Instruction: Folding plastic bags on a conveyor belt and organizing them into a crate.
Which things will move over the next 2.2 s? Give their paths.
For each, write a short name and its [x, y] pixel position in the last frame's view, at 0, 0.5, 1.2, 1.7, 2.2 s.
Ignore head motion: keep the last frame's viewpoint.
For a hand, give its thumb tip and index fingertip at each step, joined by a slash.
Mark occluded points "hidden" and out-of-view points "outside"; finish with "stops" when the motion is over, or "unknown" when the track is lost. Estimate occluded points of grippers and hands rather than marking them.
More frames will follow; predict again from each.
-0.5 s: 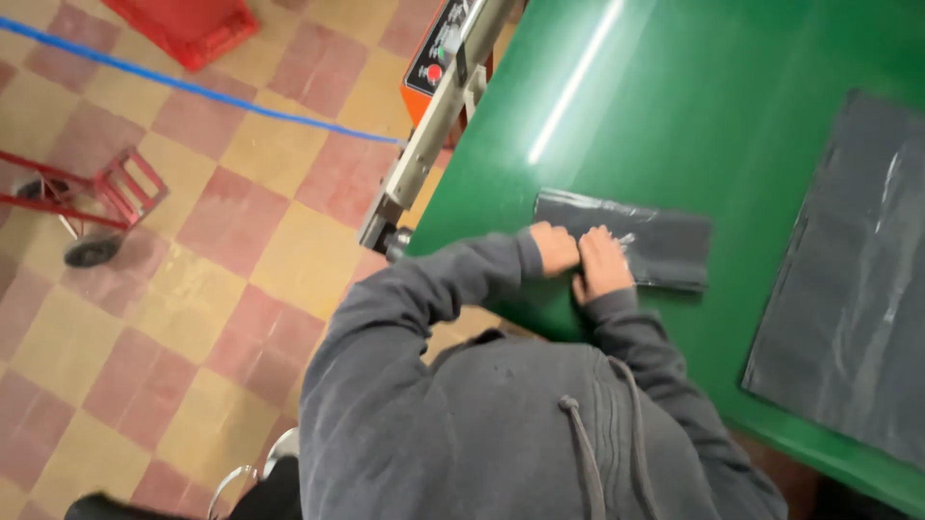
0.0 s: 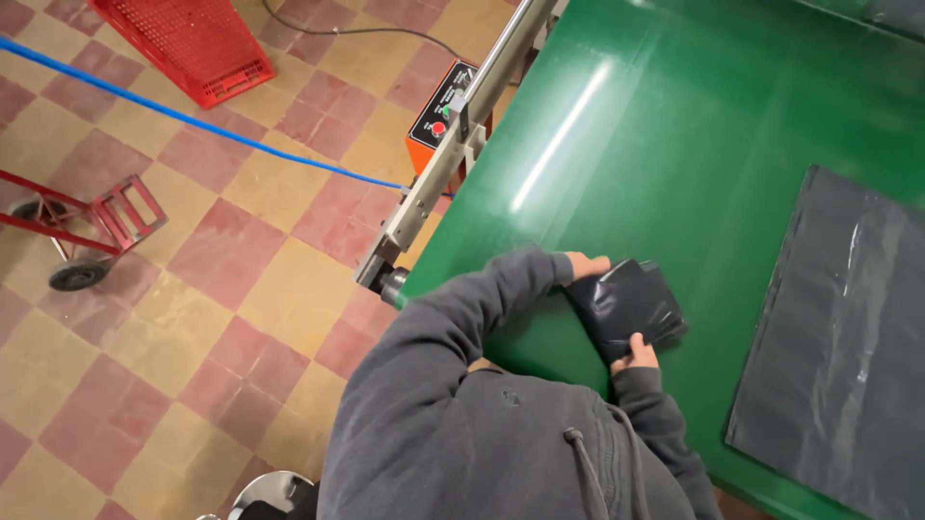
folded black plastic bag: [626, 308] [621, 319] [598, 319] [598, 315] [573, 305]
left hand: [613, 265]/[606, 282] [600, 289]/[595, 291] [585, 290]/[572, 282] [586, 284]/[574, 275] [557, 274]/[549, 265]
right hand: [627, 333]/[621, 327] [621, 345]/[607, 336] [580, 357]/[586, 355] [606, 337]/[594, 330] [620, 345]/[604, 336]

